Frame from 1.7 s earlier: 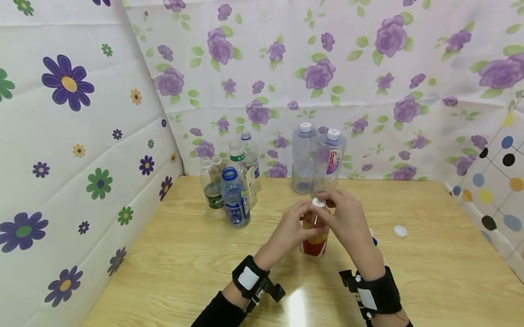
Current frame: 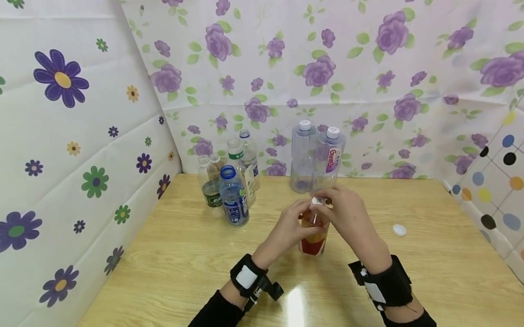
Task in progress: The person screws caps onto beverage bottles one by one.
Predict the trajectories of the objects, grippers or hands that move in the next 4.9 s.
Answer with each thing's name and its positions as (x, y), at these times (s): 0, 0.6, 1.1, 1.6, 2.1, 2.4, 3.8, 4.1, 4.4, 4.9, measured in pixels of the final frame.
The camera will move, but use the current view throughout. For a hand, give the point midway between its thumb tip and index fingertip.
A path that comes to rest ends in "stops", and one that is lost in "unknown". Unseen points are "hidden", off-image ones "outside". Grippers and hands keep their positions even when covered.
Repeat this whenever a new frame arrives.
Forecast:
red and gold label tea bottle: (313, 233) (313, 232) (312, 231) (310, 229) (312, 228) (310, 228) (306, 192) stops
white tea bottle cap: (317, 202) (317, 205) (315, 202) (313, 202) (314, 201) (313, 201) (308, 167) stops
left hand: (319, 214) (319, 217) (317, 218) (316, 216) (317, 216) (318, 215) (300, 178) (258, 157) (191, 164) (206, 173)
right hand: (309, 201) (309, 205) (307, 202) (305, 199) (305, 197) (305, 197) (362, 214) (363, 217) (359, 218) (357, 218)

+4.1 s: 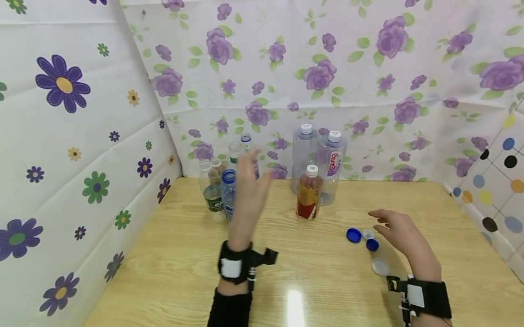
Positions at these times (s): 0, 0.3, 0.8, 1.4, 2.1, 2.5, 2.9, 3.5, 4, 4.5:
clear bottle with dark green label: (212, 193) (212, 193) (213, 193) (204, 188) (236, 187) (292, 202) (315, 224) stops
left hand: (261, 161) (193, 168) (208, 176) (200, 170) (229, 168) (290, 190) (317, 206) (323, 205) stops
right hand: (365, 219) (362, 221) (359, 221) (372, 218) (397, 226) (392, 229) (391, 230) (389, 233) (389, 234) (389, 227)

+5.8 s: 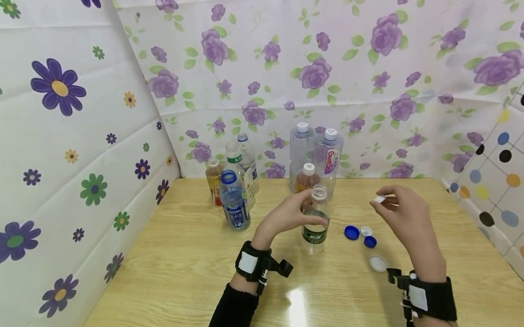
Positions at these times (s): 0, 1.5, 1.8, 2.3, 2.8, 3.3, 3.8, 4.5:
white cap with green logo: (380, 199) (322, 189) (319, 189) (319, 194) stops
right hand: (368, 199) (312, 191) (311, 189) (316, 193) (313, 193) stops

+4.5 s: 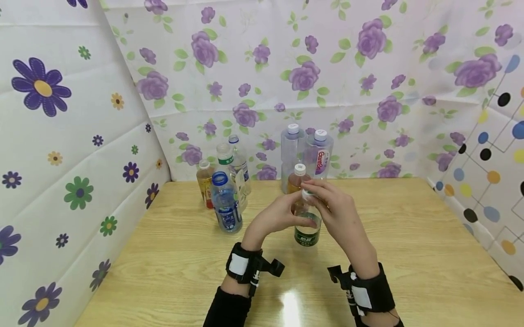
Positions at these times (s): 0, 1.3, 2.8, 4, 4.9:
clear bottle with dark green label: (307, 224) (307, 225) (309, 226) (293, 215) (275, 190)
white cap with green logo: (308, 194) (307, 194) (310, 197) (295, 183) (275, 159)
left hand: (312, 205) (312, 205) (315, 212) (298, 198) (269, 181)
right hand: (301, 192) (300, 192) (304, 195) (313, 190) (345, 191)

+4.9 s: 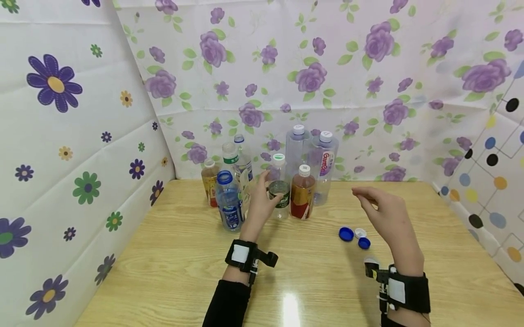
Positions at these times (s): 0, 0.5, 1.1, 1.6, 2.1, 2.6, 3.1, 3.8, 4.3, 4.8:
left hand: (273, 181) (273, 180) (261, 168) (209, 167) (223, 185) (225, 188) (225, 188) (224, 188) (225, 186) (232, 185)
right hand: (349, 192) (352, 195) (355, 197) (372, 201) (374, 203) (370, 204) (369, 204) (361, 208) stops

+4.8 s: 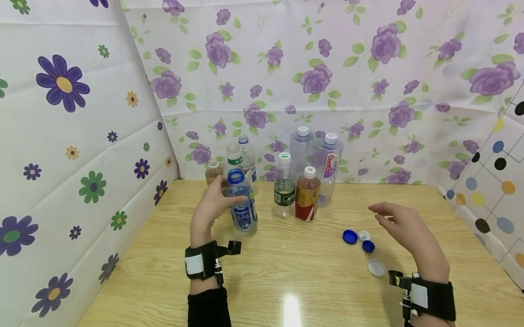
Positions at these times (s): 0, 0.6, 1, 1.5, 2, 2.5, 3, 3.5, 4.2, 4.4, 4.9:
blue wide-mouth bottle: (242, 202) (252, 203) (260, 204) (268, 205) (277, 207) (289, 211) (300, 216) (306, 219) stops
left hand: (236, 186) (248, 187) (256, 186) (264, 189) (275, 191) (286, 197) (298, 202) (305, 205) stops
right hand: (365, 212) (365, 212) (364, 212) (363, 212) (362, 212) (362, 212) (360, 213) (347, 225) (342, 236) (342, 236) (338, 228)

